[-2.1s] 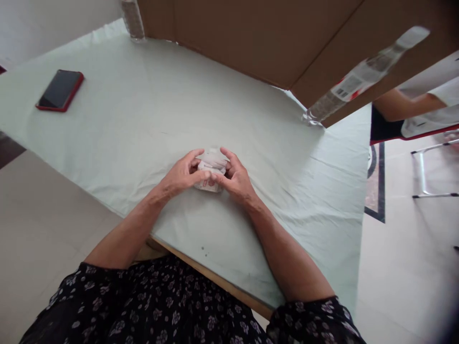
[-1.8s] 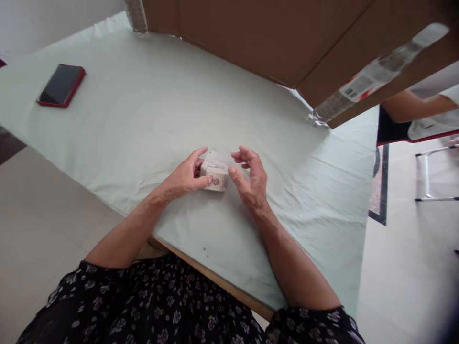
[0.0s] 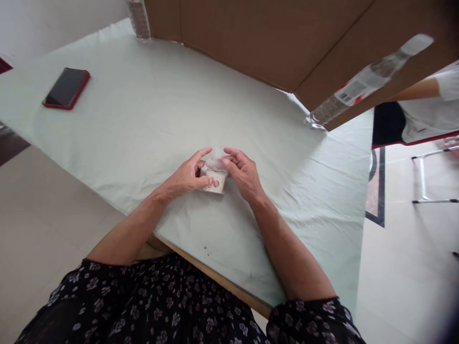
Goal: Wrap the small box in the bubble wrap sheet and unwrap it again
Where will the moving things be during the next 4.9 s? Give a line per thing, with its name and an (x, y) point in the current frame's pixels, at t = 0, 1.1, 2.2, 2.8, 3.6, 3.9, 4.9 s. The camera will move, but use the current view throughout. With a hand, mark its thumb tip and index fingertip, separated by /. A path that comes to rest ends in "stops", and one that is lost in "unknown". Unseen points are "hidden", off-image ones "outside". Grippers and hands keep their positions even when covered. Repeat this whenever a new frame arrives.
small cream box with red print: (213, 183) (211, 179) (212, 172) stops
left hand: (214, 181)/(212, 149) (215, 172)/(217, 159) (199, 161)/(200, 145) (205, 181)/(208, 146) stops
right hand: (222, 159)/(221, 150) (223, 175)/(216, 167) (213, 184)/(222, 148) (213, 182)/(219, 152) (214, 183)/(221, 154) (214, 182)/(219, 155) (214, 184)/(218, 158)

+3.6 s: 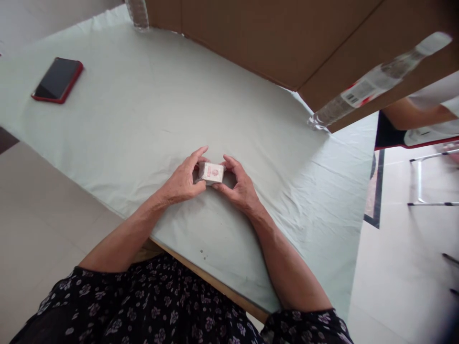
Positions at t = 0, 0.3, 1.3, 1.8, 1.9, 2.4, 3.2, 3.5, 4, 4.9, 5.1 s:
small cream box with red print: (212, 173) (212, 174) (213, 175) (212, 175) (212, 175) (212, 175) (211, 175) (213, 182) (207, 190) (214, 185) (214, 185)
clear bubble wrap sheet: (212, 173) (212, 174) (211, 175) (211, 175) (211, 175) (211, 175) (211, 175) (213, 176) (221, 172) (227, 168) (224, 167)
left hand: (203, 184)/(209, 147) (202, 184)/(210, 148) (205, 183)/(210, 149) (201, 174)/(203, 144) (199, 172)/(201, 143) (200, 171)/(203, 147) (205, 178)/(208, 151) (210, 184)/(210, 150) (211, 184)/(217, 159) (210, 170)/(208, 156) (212, 173)/(207, 165)
right hand: (213, 185)/(221, 155) (213, 184)/(219, 156) (212, 186)/(218, 159) (212, 189)/(221, 158) (213, 189)/(222, 157) (228, 172)/(227, 164) (218, 164)/(215, 169) (225, 152)/(223, 157) (236, 122)/(235, 128) (243, 161)/(243, 167) (241, 161)/(236, 166)

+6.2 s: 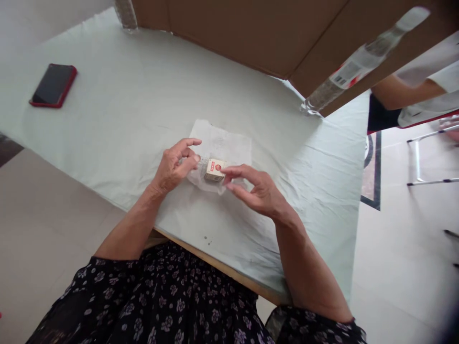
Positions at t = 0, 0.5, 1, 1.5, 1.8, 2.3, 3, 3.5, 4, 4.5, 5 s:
small cream box with red print: (215, 169) (215, 169) (277, 172) (281, 171) (281, 171) (281, 171) (261, 165) (220, 163) stops
clear bubble wrap sheet: (221, 157) (218, 169) (218, 169) (221, 165) (220, 163) (219, 162) (221, 163) (221, 163) (221, 163) (220, 156) (222, 150)
left hand: (197, 158)/(202, 147) (195, 171)/(200, 163) (194, 169)/(199, 161) (196, 170)/(198, 158) (199, 173)/(203, 156) (197, 185)/(203, 157) (206, 186)/(213, 157) (206, 187)/(211, 152) (201, 172)/(206, 149) (213, 180)/(217, 163) (212, 165)/(209, 158)
right hand: (226, 187)/(219, 174) (216, 181)/(218, 157) (275, 174)/(285, 159) (249, 181)/(249, 163) (242, 173)/(241, 158) (222, 170)/(223, 150) (255, 173)/(261, 152) (223, 174)/(216, 153) (230, 180)/(229, 154) (226, 182)/(222, 184) (230, 158)/(231, 161)

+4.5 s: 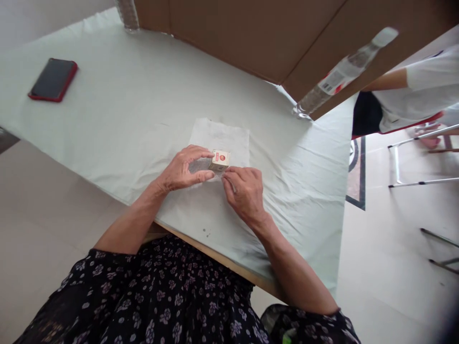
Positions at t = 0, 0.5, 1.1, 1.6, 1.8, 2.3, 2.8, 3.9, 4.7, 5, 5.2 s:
small cream box with red print: (220, 161) (220, 159) (219, 165) (219, 166) (220, 167) (216, 169) hidden hidden (224, 170) stops
clear bubble wrap sheet: (219, 153) (221, 148) (222, 152) (221, 152) (221, 154) (220, 149) (216, 149) (220, 148) (229, 153) stops
left hand: (214, 173)/(217, 158) (212, 160)/(209, 154) (215, 160)/(209, 160) (216, 161)/(209, 163) (217, 162)/(209, 163) (212, 161)/(208, 159) (193, 157)/(187, 148) (206, 158)/(203, 157) (217, 164)/(220, 163) stops
right hand: (225, 177)/(221, 179) (229, 154)/(230, 157) (224, 159)/(226, 163) (225, 160)/(226, 165) (235, 155)/(234, 159) (218, 171)/(213, 172) (215, 171)/(211, 168) (214, 169)/(210, 167) (239, 168)/(235, 165) (247, 179)/(251, 170) (238, 169)/(251, 155)

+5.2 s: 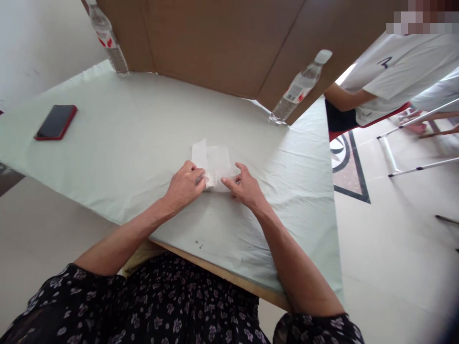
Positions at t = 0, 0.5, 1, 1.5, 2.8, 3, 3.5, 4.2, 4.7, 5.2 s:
small cream box with red print: (209, 182) (209, 180) hidden hidden hidden hidden (207, 183) (204, 190) (205, 174) (204, 174)
clear bubble wrap sheet: (214, 167) (210, 164) (207, 161) (204, 163) (208, 168) (207, 166) (207, 170) (204, 187) (205, 166) (204, 167)
left hand: (203, 178)/(205, 176) (204, 178)/(204, 178) (204, 177)/(204, 180) (201, 181)/(204, 161) (204, 178)/(207, 175) (204, 178)/(208, 174) (203, 177)/(197, 163) (193, 190)/(203, 177) (201, 161)/(196, 168) (204, 168)/(204, 153)
right hand: (222, 178)/(233, 164) (219, 178)/(225, 156) (207, 169)/(219, 150) (209, 185)/(205, 159) (208, 154)/(215, 145) (206, 153)/(209, 150) (207, 161)/(208, 162) (210, 193)/(200, 189) (203, 169)/(206, 152) (207, 165)/(215, 148)

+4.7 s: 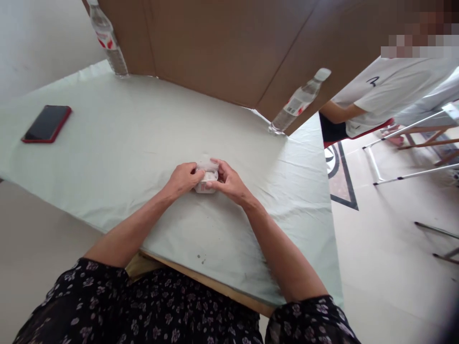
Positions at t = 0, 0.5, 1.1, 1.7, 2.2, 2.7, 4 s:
left hand: (203, 171)/(197, 178) (206, 178)/(205, 162) (207, 178)/(203, 160) (205, 175)/(202, 161) (205, 176)/(208, 167) (203, 173)/(206, 175) (196, 169)/(197, 161)
right hand: (206, 180)/(208, 161) (210, 176)/(217, 157) (216, 173)/(217, 157) (206, 179)/(210, 162) (209, 165)/(207, 166) (208, 180)/(201, 177) (212, 186)/(219, 161)

